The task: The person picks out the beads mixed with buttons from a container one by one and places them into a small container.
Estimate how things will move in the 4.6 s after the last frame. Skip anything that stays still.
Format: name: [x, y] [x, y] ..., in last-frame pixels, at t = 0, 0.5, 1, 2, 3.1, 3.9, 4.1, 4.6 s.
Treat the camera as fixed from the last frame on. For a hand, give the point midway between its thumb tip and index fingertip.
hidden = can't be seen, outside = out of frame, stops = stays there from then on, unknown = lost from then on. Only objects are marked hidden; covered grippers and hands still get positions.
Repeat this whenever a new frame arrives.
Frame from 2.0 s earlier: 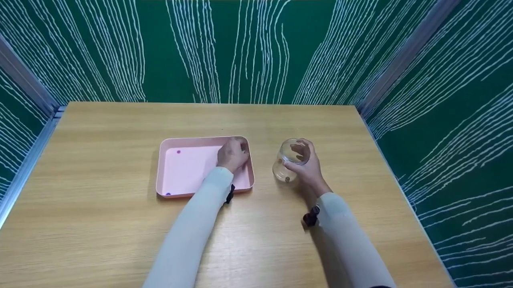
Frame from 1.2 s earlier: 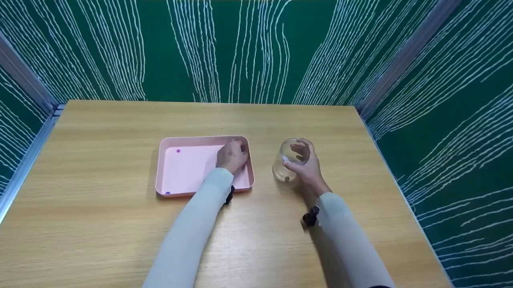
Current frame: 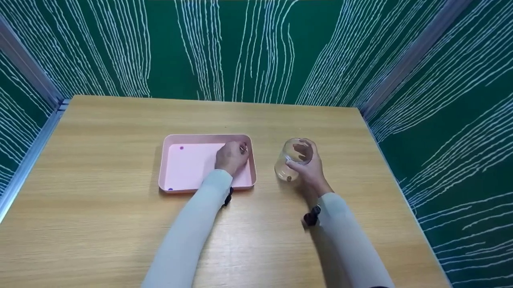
green bead: hidden hidden hidden [252, 150] [267, 148] [277, 150] [282, 150] [289, 151]
left hand: [256, 151] [256, 153] [259, 153] [263, 149] [279, 146] [289, 148] [293, 148] [300, 150]

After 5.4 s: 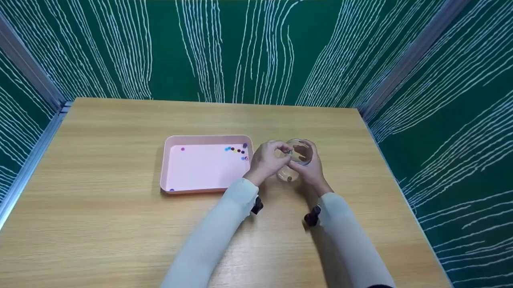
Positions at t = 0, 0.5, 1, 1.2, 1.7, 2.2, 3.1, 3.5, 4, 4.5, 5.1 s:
green bead: [290, 153] [290, 153] [291, 153] [291, 153] [291, 153] [290, 153] [290, 153] [285, 178] stops
left hand: [302, 151] [302, 151] [302, 151] [302, 151] [303, 151] [302, 151] [301, 151] [299, 150] [294, 144] [283, 139] [263, 136]

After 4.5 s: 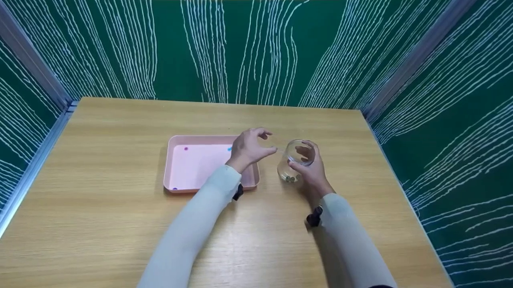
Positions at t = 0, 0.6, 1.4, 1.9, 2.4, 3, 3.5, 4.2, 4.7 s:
left hand: [285, 140] [266, 136] [261, 142] [261, 145] [262, 146] [263, 149] [261, 149] [262, 148] [260, 144]

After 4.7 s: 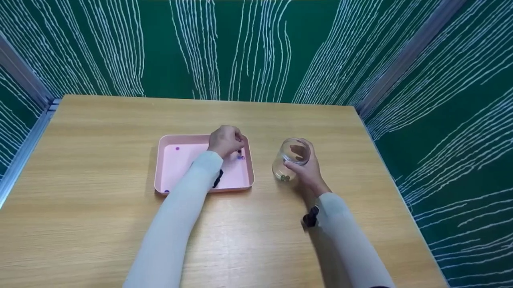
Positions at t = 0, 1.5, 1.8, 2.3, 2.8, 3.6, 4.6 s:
translucent purple bead: [244, 142] [250, 139] [255, 141] [263, 143] [278, 149] [288, 153] [288, 151]
left hand: [254, 142] [262, 139] [266, 140] [274, 142] [288, 147] [298, 151] [298, 150]

